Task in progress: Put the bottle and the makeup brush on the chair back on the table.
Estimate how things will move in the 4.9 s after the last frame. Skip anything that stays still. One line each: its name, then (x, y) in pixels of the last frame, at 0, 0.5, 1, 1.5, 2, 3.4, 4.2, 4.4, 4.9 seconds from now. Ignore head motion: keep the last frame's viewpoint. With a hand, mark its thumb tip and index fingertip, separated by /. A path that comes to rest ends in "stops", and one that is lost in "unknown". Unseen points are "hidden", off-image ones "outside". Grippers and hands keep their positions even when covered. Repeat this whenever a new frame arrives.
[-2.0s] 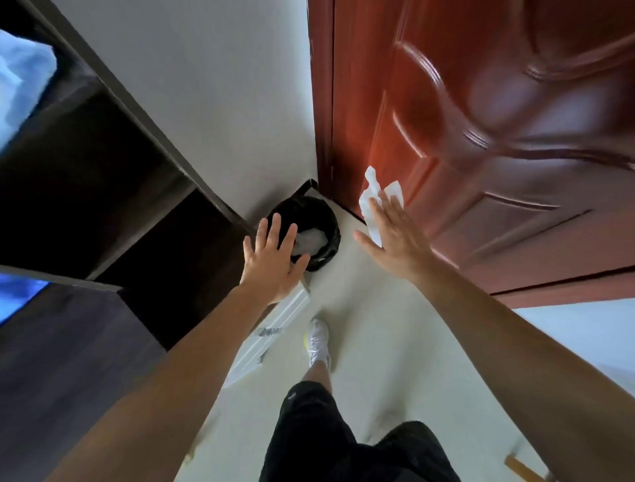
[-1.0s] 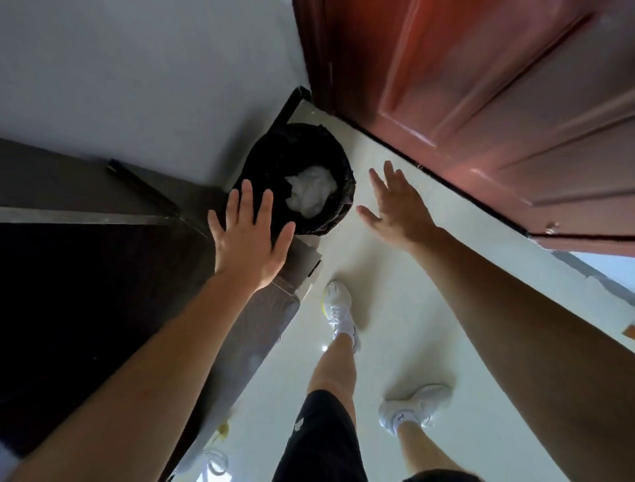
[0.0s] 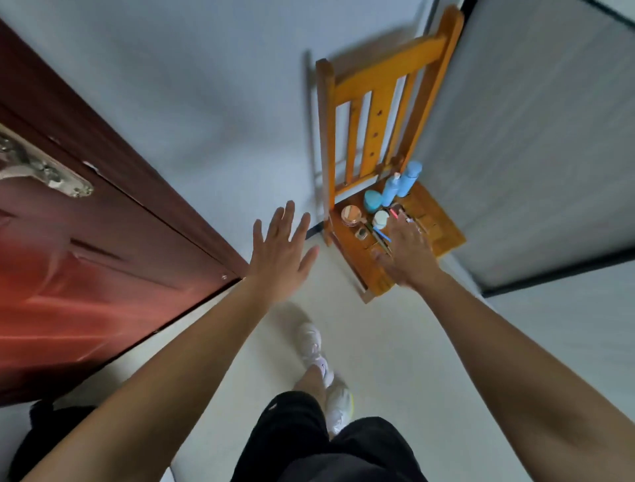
light blue pump bottle: (391, 190) (391, 190) (391, 190) (391, 190) (400, 165) hidden hidden hidden outside
light blue bottle with round cap: (409, 179) (409, 179) (409, 179) (408, 177) (434, 159) hidden hidden hidden outside
left hand: (313, 244)/(303, 213) (376, 176)/(365, 148) (410, 177)/(388, 156) (402, 190)/(385, 178) (414, 161)/(396, 152) unknown
right hand: (373, 247)/(391, 217) (422, 169)/(440, 144) (433, 162)/(436, 137) (405, 179)/(411, 163) (432, 163)/(438, 145) unknown

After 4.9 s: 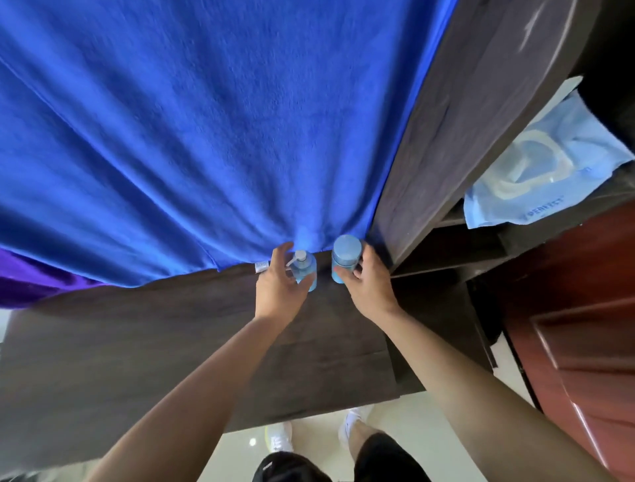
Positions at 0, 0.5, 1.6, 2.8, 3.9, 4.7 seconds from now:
left hand: (311, 277)/(293, 247) (312, 267)/(290, 242) outside outside outside unknown
right hand: (335, 269)/(349, 247) (340, 268)/(366, 233) unknown

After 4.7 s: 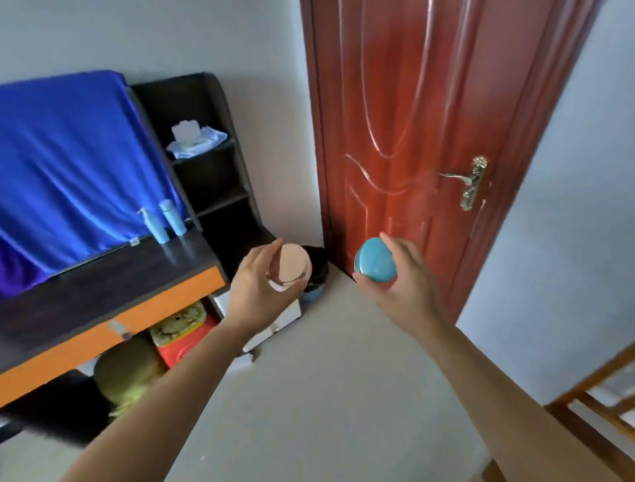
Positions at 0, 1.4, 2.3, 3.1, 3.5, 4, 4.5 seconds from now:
round jar with rose-gold lid: (291, 264) (87, 245) (118, 250) stops
teal jar: (376, 260) (137, 238) (141, 243) stops
left hand: (304, 282)/(280, 239) (96, 247)/(83, 237) (120, 253)/(111, 245) (212, 212)/(219, 198) (359, 283)/(374, 251) (555, 340)/(575, 319) outside/(632, 392)
right hand: (357, 277)/(382, 236) (123, 242)/(138, 227) (132, 249)/(147, 233) (252, 232)/(276, 215) (397, 321)/(449, 320) (602, 420)/outside outside

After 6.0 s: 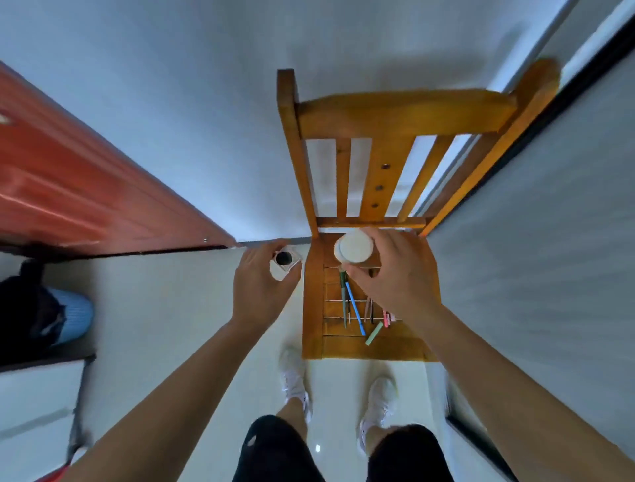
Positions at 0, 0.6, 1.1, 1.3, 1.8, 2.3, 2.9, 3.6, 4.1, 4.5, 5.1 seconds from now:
small square glass bottle with black cap: (285, 259) outside hidden hidden hidden outside outside hidden hidden hidden hidden
white jar: (354, 247) outside hidden hidden outside outside outside hidden hidden hidden hidden
left hand: (302, 266)/(287, 245) outside unknown
right hand: (342, 269)/(362, 230) outside unknown

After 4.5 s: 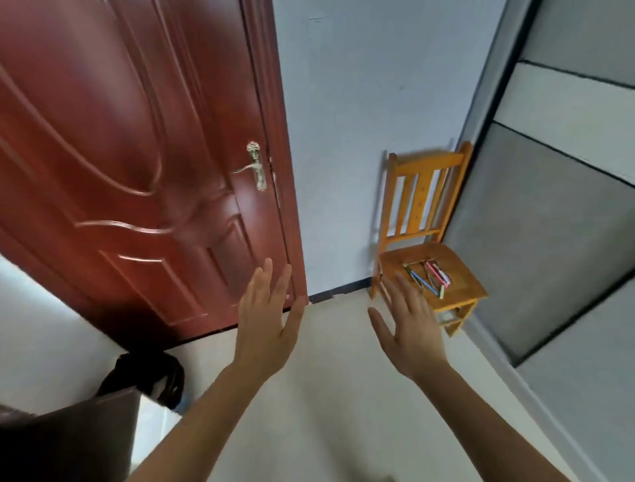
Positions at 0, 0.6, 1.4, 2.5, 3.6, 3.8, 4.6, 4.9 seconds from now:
green and blue makeup brushes: (420, 279) (420, 279) (420, 279) (417, 272) (418, 249) (418, 218) (365, 281) outside
large white-handled makeup brush bunched with a thin brush: (440, 272) (440, 272) (440, 272) (433, 276) (438, 267) (433, 239) (317, 239) outside
left hand: (299, 296)/(288, 264) (406, 199)/(395, 181) (440, 206)/(425, 200) (420, 276)/(414, 276) (420, 252)/(416, 253) (421, 220)/(418, 221) (372, 287)/(373, 282) outside
right hand: (375, 308)/(385, 281) (460, 212)/(471, 201) (470, 209)/(471, 203) (435, 272)/(438, 270) (442, 256)/(445, 259) (444, 226)/(446, 229) (382, 230)/(384, 233) outside

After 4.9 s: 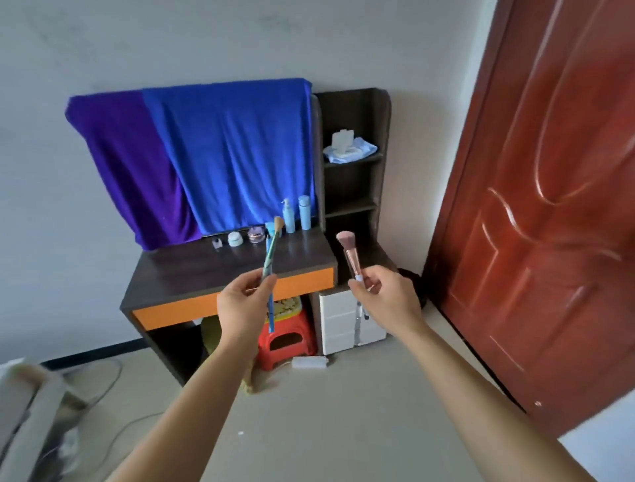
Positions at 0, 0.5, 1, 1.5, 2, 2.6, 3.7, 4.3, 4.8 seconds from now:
green and blue makeup brushes: (271, 270) (222, 234) (203, 215) (214, 234) (221, 232) (221, 232) hidden hidden hidden
large white-handled makeup brush bunched with a thin brush: (355, 270) (280, 251) (251, 241) (265, 263) (262, 281) (262, 281) hidden hidden hidden
left hand: (273, 274)/(272, 272) (224, 238)/(224, 236) (205, 219)/(205, 218) (215, 237)/(216, 237) (221, 243)/(222, 245) (239, 189)/(240, 182) outside outside outside
right hand: (351, 280)/(356, 283) (268, 240)/(273, 243) (235, 218)/(239, 220) (240, 233)/(243, 234) (243, 239)/(249, 241) (268, 194)/(281, 183) outside unknown

